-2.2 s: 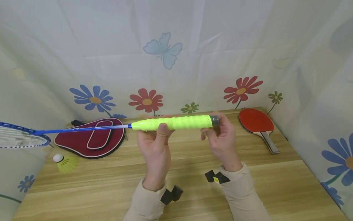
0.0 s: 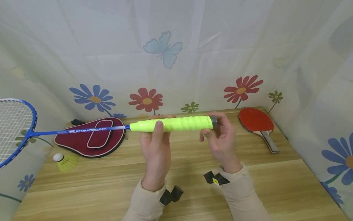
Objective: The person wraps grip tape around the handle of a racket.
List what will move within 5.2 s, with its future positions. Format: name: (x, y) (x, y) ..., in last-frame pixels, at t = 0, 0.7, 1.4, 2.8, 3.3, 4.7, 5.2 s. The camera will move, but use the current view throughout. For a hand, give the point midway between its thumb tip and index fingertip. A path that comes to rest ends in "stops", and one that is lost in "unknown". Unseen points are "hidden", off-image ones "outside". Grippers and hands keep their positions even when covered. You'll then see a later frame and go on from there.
blue badminton racket: (85, 130) (85, 129) (85, 127) (87, 126) (89, 125) stops

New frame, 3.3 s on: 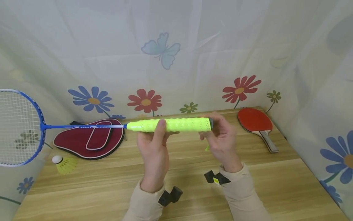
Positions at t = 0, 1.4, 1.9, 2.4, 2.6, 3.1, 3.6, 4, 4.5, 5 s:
blue badminton racket: (87, 126) (86, 124) (86, 124) (88, 133) (88, 136) (88, 137) (90, 133) (84, 133) (87, 127) (85, 129)
right hand: (195, 122) (201, 124) (201, 124) (202, 126) (203, 126) (202, 120) (202, 119) (200, 120) (198, 122) (196, 122)

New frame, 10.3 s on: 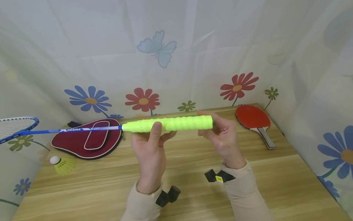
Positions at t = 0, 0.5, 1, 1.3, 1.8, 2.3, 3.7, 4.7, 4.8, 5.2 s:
blue badminton racket: (78, 130) (80, 132) (80, 133) (80, 140) (79, 136) (80, 138) (80, 138) (77, 148) (77, 146) (80, 140)
left hand: (152, 117) (153, 118) (152, 118) (158, 121) (159, 120) (159, 119) (161, 119) (156, 124) stops

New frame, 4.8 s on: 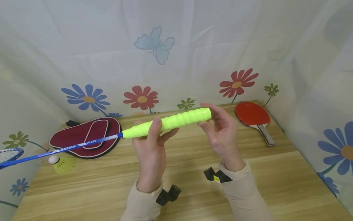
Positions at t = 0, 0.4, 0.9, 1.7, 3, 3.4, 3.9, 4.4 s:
blue badminton racket: (73, 146) (77, 140) (78, 137) (76, 135) (107, 137) (135, 148) (158, 172) (162, 177)
neon yellow grip tape: (168, 123) (170, 127) (170, 122) (168, 122) (197, 137) (218, 141) (227, 162) (227, 169)
left hand: (154, 123) (155, 123) (158, 117) (159, 117) (189, 135) (213, 152) (214, 179) (194, 169)
right hand: (196, 114) (197, 120) (196, 117) (194, 117) (198, 139) (211, 144) (221, 163) (219, 169)

